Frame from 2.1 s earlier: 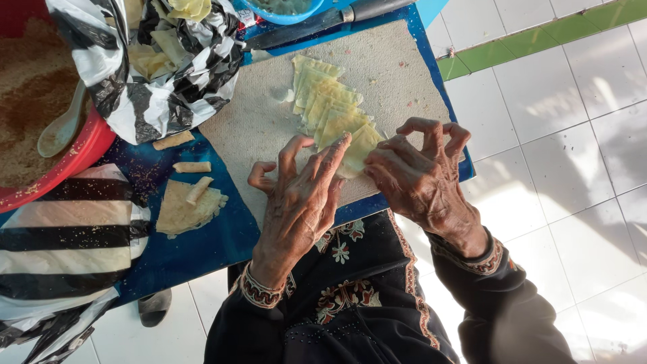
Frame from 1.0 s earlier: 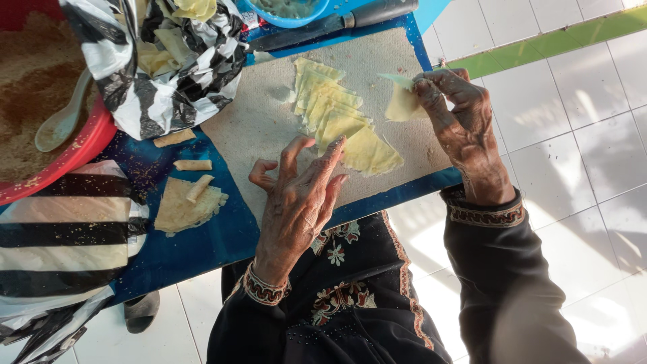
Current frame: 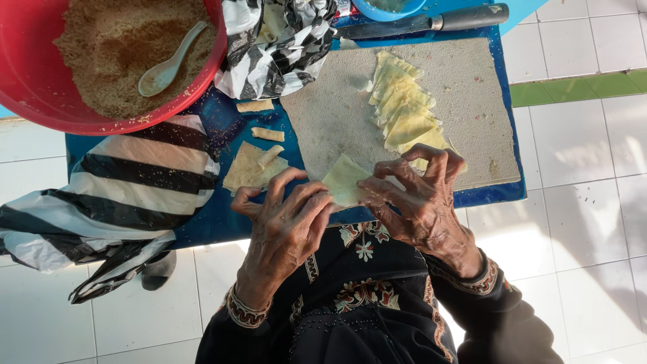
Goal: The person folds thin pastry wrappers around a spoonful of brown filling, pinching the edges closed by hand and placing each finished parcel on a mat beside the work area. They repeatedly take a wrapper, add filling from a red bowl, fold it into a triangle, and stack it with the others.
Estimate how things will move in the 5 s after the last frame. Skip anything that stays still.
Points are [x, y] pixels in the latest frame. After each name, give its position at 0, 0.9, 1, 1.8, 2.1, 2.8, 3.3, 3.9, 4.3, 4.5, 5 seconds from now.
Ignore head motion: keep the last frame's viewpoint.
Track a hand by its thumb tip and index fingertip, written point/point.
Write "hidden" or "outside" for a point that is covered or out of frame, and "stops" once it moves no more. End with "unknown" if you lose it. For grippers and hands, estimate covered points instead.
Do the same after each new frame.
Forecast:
thin yellow pastry wrapper: [345, 181] [347, 181] [347, 181] [346, 180] [346, 181] [346, 181] [339, 188] [338, 191] [342, 186] [341, 186] [334, 194]
left hand: [331, 210]/[330, 201] [330, 196]/[322, 163] [330, 196]/[324, 163] [330, 194]/[324, 164] [329, 194]/[323, 164] [329, 192]/[321, 158] [326, 193]/[311, 150] [327, 196]/[317, 175] [326, 198]/[317, 186] [326, 197]/[315, 185] [319, 200]/[311, 184]
right hand: [360, 207]/[362, 183] [389, 32]/[382, 8] [389, 32]/[384, 15] [405, 34]/[418, 11] [399, 34]/[407, 15] [391, 38]/[402, 9] [362, 184]/[334, 163] [367, 184]/[333, 165] [379, 179]/[343, 162] [387, 196]/[347, 192] [323, 152]/[306, 135]

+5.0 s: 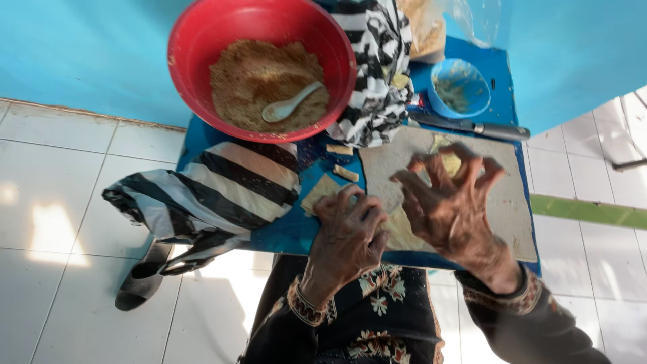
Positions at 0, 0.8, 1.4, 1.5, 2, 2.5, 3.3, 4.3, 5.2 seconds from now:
white soup spoon: [289, 104] [289, 106] [297, 89] [294, 88] [320, 95] [431, 222] [420, 230] [444, 200] [312, 105]
left hand: [386, 233]/[382, 218] [380, 234]/[375, 215] [380, 235]/[374, 216] [381, 234]/[375, 215] [380, 232]/[377, 214] [390, 233]/[384, 224] [390, 232]/[384, 224] [385, 233]/[381, 220] [381, 236]/[377, 233]
right hand: [404, 194]/[398, 177] [308, 92]/[295, 83] [308, 75]/[319, 80] [305, 69]/[313, 74] [353, 89]/[351, 86] [465, 220]/[457, 212] [458, 247]/[443, 226] [485, 217]/[484, 211] [434, 248]/[439, 234]

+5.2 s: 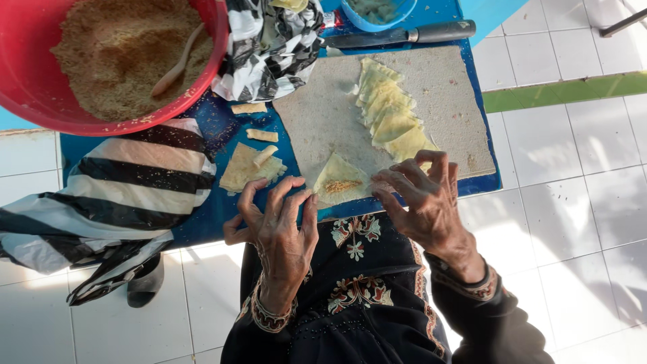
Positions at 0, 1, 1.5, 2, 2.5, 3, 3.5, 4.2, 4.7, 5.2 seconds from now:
thin yellow pastry wrapper: [341, 181] [346, 180] [344, 179] [339, 175] [339, 175] [337, 174] [337, 172] [334, 166] stops
left hand: [313, 197]/[307, 196] [326, 197]/[320, 190] [329, 199]/[323, 190] [333, 203]/[331, 187] [330, 206]/[330, 190] [325, 196]/[327, 185] [331, 200]/[329, 185] [328, 188]/[329, 172] [326, 193]/[331, 179] [326, 189]/[331, 173]
right hand: [375, 194]/[376, 178] [376, 188]/[373, 168] [369, 184]/[368, 175] [353, 192]/[356, 176] [353, 199]/[352, 185] [343, 208]/[343, 181] [360, 207]/[341, 180] [344, 186]/[339, 172] [355, 188]/[339, 170] [338, 185]/[340, 172]

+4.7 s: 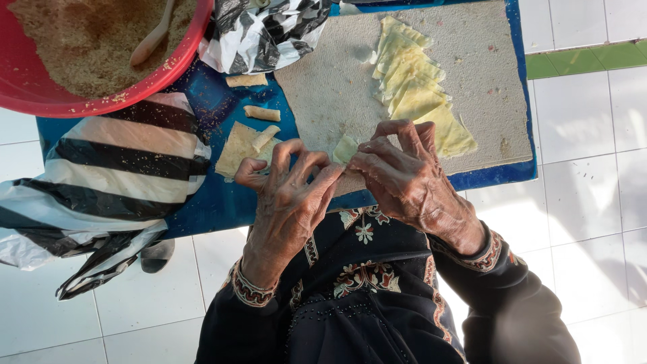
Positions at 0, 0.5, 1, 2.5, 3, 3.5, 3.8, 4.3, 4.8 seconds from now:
thin yellow pastry wrapper: [345, 153] [344, 149] [345, 148] [345, 147] [339, 148] [339, 124] [333, 122] [260, 121] [260, 121]
thin yellow pastry wrapper: [452, 136] [452, 136] [452, 136] [452, 136] [452, 136] [452, 136] [452, 136] [452, 136] [458, 118]
left hand: [335, 183]/[340, 167] [335, 178]/[340, 160] [340, 170]/[340, 154] [335, 166]/[339, 150] [322, 160]/[324, 123] [298, 153]/[291, 119] [269, 154]/[247, 128] [278, 152]/[247, 135] [361, 163]/[355, 138]
right hand: [367, 178]/[350, 158] [349, 174]/[352, 160] [363, 173]/[351, 154] [357, 168]/[355, 149] [352, 160]/[348, 133] [332, 149]/[333, 92] [337, 133]/[339, 114] [397, 148]/[398, 144] [441, 144]/[453, 130]

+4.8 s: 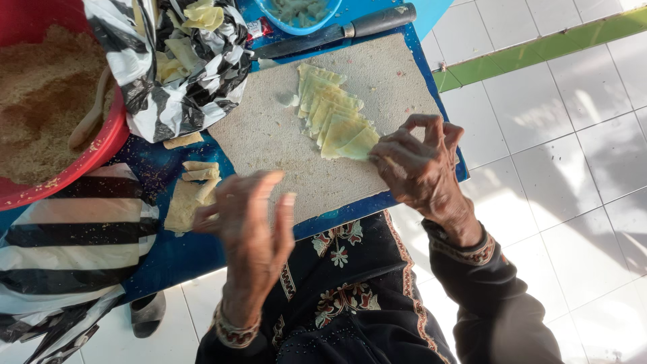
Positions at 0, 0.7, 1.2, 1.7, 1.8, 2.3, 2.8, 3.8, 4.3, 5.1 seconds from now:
thin yellow pastry wrapper: [362, 145] [386, 132] [286, 181] [282, 193] [282, 193] [265, 191] [271, 192] [263, 205] [255, 209] [244, 214]
white soup spoon: [93, 113] [93, 113] [93, 113] [93, 113] [93, 113] [93, 113] [93, 113] [93, 113] [93, 118] [61, 84]
left hand: [291, 198]/[278, 177] [338, 183]/[330, 153] [272, 209]/[252, 181] [272, 215]/[260, 203] [273, 214]/[257, 203] [265, 211]/[243, 192] [269, 210]/[246, 190] [262, 217]/[240, 196] [260, 222]/[243, 201] [256, 221]/[241, 197]
right hand: [369, 165]/[374, 152] [398, 129]/[393, 122] [297, 208]/[286, 194] [307, 90]/[298, 72] [302, 41]/[293, 30] [285, 49]/[307, 34] [300, 44]/[299, 22] [218, 170]/[168, 157] [91, 86]/[62, 78] [68, 76]/[73, 65]

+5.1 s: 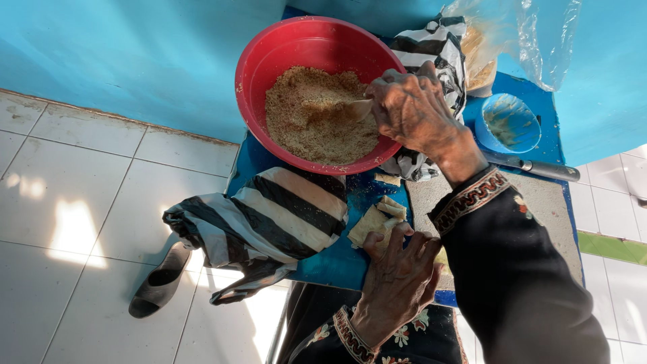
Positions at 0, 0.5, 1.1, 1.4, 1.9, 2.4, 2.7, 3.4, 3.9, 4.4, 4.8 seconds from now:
thin yellow pastry wrapper: [443, 260] [446, 259] [465, 260] [469, 258] [474, 260] [471, 259] [471, 259] [464, 263] [466, 260] [473, 262] [472, 254]
white soup spoon: [357, 109] [362, 112] [401, 115] [465, 205] [470, 253] [469, 257] [474, 252] [349, 138] stops
left hand: [439, 269]/[436, 244] [439, 268]/[437, 244] [444, 269]/[441, 245] [446, 265]/[444, 243] [449, 267]/[447, 245] [450, 268]/[446, 250] [448, 269]/[445, 251] [448, 269]/[440, 250] [449, 266]/[443, 256] [464, 264]/[461, 259] [465, 263]/[463, 256]
right hand: [373, 109]/[381, 105] [394, 102]/[397, 110] [448, 106]/[434, 108] [521, 205]/[511, 200] [524, 271]/[512, 256] [528, 283]/[511, 264] [532, 273]/[518, 262] [438, 184]/[440, 149] [483, 275]/[495, 264] [480, 275]/[493, 265] [473, 283]/[485, 264]

